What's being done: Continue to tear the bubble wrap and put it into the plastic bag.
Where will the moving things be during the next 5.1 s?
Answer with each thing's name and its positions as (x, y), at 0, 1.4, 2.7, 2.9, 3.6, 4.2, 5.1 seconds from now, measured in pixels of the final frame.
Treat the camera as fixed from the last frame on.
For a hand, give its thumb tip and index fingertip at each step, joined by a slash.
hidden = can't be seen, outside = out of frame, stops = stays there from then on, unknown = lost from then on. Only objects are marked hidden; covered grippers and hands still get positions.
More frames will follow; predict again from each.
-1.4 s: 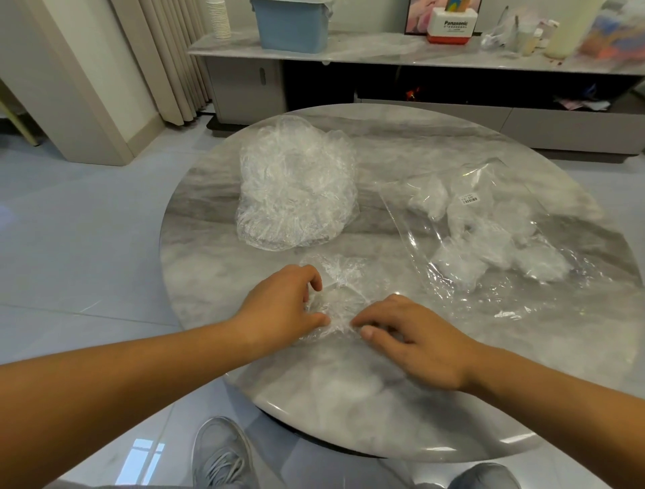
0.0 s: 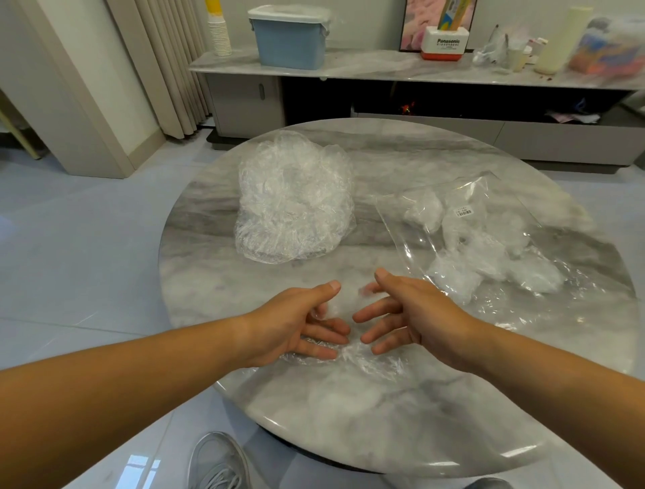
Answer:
clear plastic wrap piece: (350, 341) (322, 356) (375, 359) (373, 355) (345, 350) (359, 339) (545, 325)
left hand: (342, 285)/(327, 313) (328, 352)/(297, 331) (351, 326)/(368, 334) (360, 327)/(370, 333) (355, 325)/(337, 305) (366, 319)/(342, 322) (498, 360)/(479, 330)
right hand: (375, 270)/(361, 291) (351, 394)/(337, 365) (380, 343)/(408, 373) (381, 339)/(390, 361) (357, 377)/(340, 344) (387, 349)/(373, 333) (558, 262)/(519, 313)

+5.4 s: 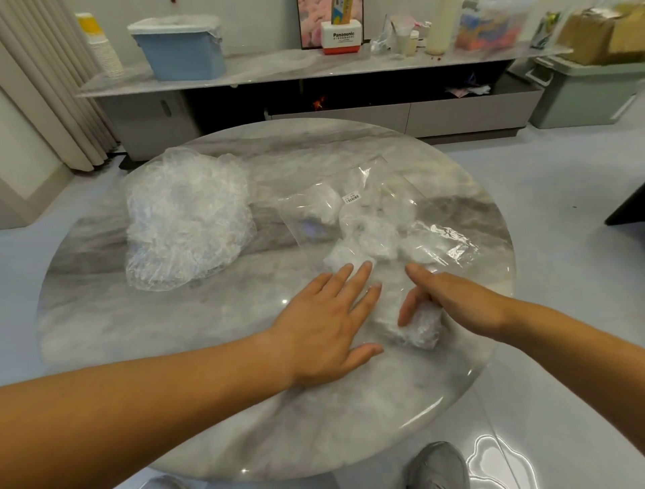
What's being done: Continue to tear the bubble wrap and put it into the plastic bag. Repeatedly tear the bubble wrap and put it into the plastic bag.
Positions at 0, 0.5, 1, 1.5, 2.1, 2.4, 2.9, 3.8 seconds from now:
clear plastic wrap piece: (415, 323) (393, 271) (392, 276) (378, 268) stops
clear plastic wrap piece: hidden hidden hidden hidden hidden hidden (190, 315) (228, 315)
clear plastic bag with label: (373, 237) (372, 231) (368, 235) (358, 236) stops
left hand: (380, 340)/(370, 282) (370, 358)/(361, 295) (367, 369)/(365, 296) (365, 374)/(368, 304) (258, 285)/(245, 275) (198, 301)/(175, 314) (212, 422)/(220, 384) (200, 387)/(217, 346)
right hand: (405, 256)/(398, 323) (415, 234)/(397, 263) (423, 248)/(402, 276) (418, 233)/(402, 259) (323, 258)/(314, 288) (248, 287)/(245, 315) (215, 370)/(227, 371) (239, 349)/(266, 359)

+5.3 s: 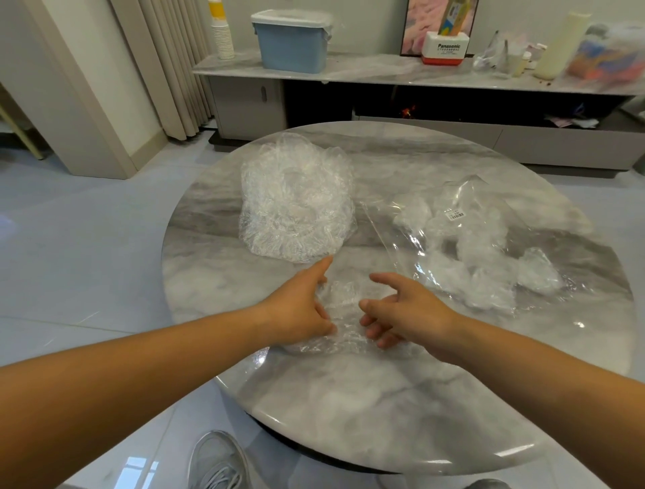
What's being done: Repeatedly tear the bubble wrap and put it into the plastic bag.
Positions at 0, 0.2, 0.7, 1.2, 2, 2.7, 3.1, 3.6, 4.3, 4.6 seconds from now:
clear plastic wrap piece: (343, 321) (347, 333) (352, 333) (335, 344) (324, 343) (379, 350) (378, 354) (378, 348) (345, 340) (341, 337)
left hand: (337, 330)/(332, 252) (345, 322)/(337, 259) (348, 344)/(333, 331) (344, 331)/(333, 332) (334, 319)/(314, 319) (351, 321)/(369, 321) (371, 321)/(367, 322) (372, 323)/(364, 318) (354, 310)/(343, 294) (352, 340)/(336, 308)
right hand: (360, 304)/(368, 279) (367, 309)/(373, 310) (375, 339)/(404, 363) (351, 359)/(343, 347) (353, 378)/(339, 352) (393, 325)/(390, 325) (390, 343)/(391, 350) (387, 335)/(392, 342) (353, 401)/(336, 353) (359, 404)/(339, 363)

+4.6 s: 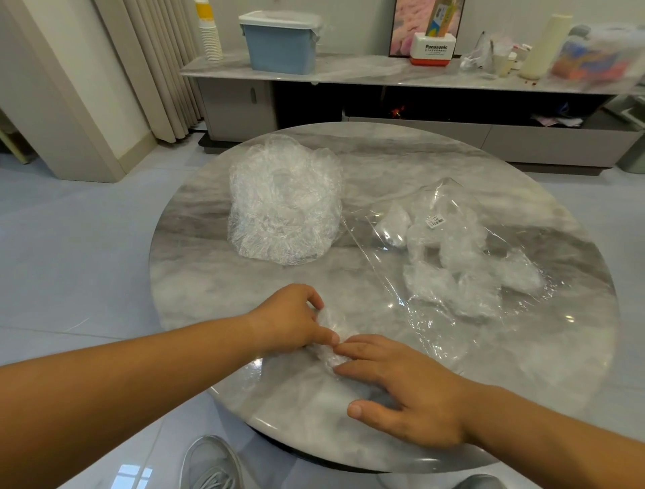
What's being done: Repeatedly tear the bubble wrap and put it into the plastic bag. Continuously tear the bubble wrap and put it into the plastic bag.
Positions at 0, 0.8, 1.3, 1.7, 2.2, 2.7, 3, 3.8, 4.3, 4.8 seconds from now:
clear plastic wrap piece: (331, 338) (417, 307) (526, 308) (520, 353) (490, 314) (460, 287) (457, 286) hidden hidden hidden
clear plastic wrap piece: hidden hidden hidden hidden hidden hidden hidden hidden (280, 246) (324, 312)
clear plastic bag with label: (453, 257) (453, 257) (464, 261) (472, 260) (469, 253) (451, 250) (453, 253) (464, 258) stops
left hand: (341, 340)/(325, 309) (412, 297)/(407, 290) (489, 357)/(475, 351) (474, 378)/(449, 325) (475, 389)/(462, 318) (471, 389)/(464, 318) (466, 391)/(460, 323) (338, 271)/(323, 279) (306, 296)/(302, 276) (329, 412)/(336, 375)
right hand: (347, 404)/(327, 364) (423, 313)/(426, 276) (531, 281)/(513, 299) (527, 300)/(511, 354) (523, 275)/(474, 313) (537, 265)/(467, 289) (535, 268)/(482, 283) (413, 280)/(395, 304) (349, 308)/(366, 338) (358, 383)/(351, 389)

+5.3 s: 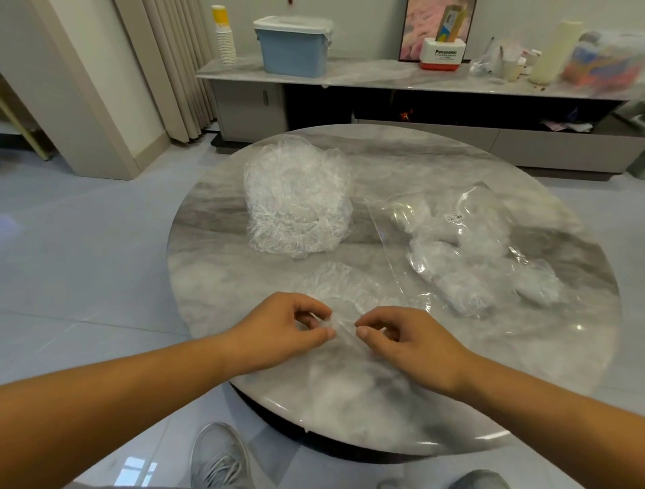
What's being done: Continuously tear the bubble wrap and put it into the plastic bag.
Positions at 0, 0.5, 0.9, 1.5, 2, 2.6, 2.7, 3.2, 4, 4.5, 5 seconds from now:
clear plastic wrap piece: (341, 300) (337, 305) (337, 313) (333, 318) (334, 313) (333, 318) (336, 322) (342, 327) (318, 335) (313, 335) (307, 338)
left hand: (332, 332)/(332, 315) (334, 327)/(321, 316) (318, 333)/(309, 328) (305, 328)/(302, 327) (326, 307)/(299, 268) (320, 269)/(317, 289) (327, 275)/(324, 288) (335, 296)/(323, 310) (325, 301)/(298, 296) (323, 320)/(281, 311) (315, 322)/(292, 313)
right hand: (357, 326)/(352, 332) (357, 322)/(353, 327) (363, 318)/(354, 313) (359, 335)/(347, 321) (353, 294)/(358, 281) (372, 277)/(360, 298) (370, 280)/(359, 305) (366, 294)/(361, 319) (343, 389)/(330, 363) (341, 388)/(329, 362) (332, 377)/(323, 353)

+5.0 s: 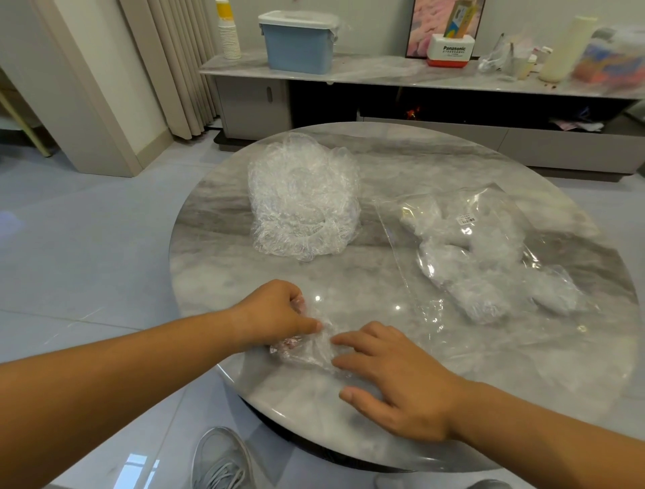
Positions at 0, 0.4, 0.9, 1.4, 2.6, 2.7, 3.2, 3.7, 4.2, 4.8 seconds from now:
clear plastic wrap piece: (314, 346) (346, 345) (364, 355) (363, 342) (340, 337) (339, 341) (408, 309) (549, 317) (544, 365) (484, 302)
left hand: (323, 329)/(299, 319) (338, 302)/(339, 324) (353, 307)/(359, 326) (365, 315)/(360, 328) (352, 335)/(338, 306) (348, 336)/(335, 315) (408, 295)/(399, 297) (497, 376)/(478, 358) (508, 390)/(489, 312) (493, 400)/(488, 320)
right hand: (341, 389)/(331, 362) (356, 395)/(337, 364) (382, 357)/(405, 375) (380, 325)/(375, 315) (346, 405)/(325, 357) (352, 408)/(330, 354) (432, 305)/(400, 321) (563, 269)/(529, 314) (549, 302)/(509, 359) (561, 275)/(502, 298)

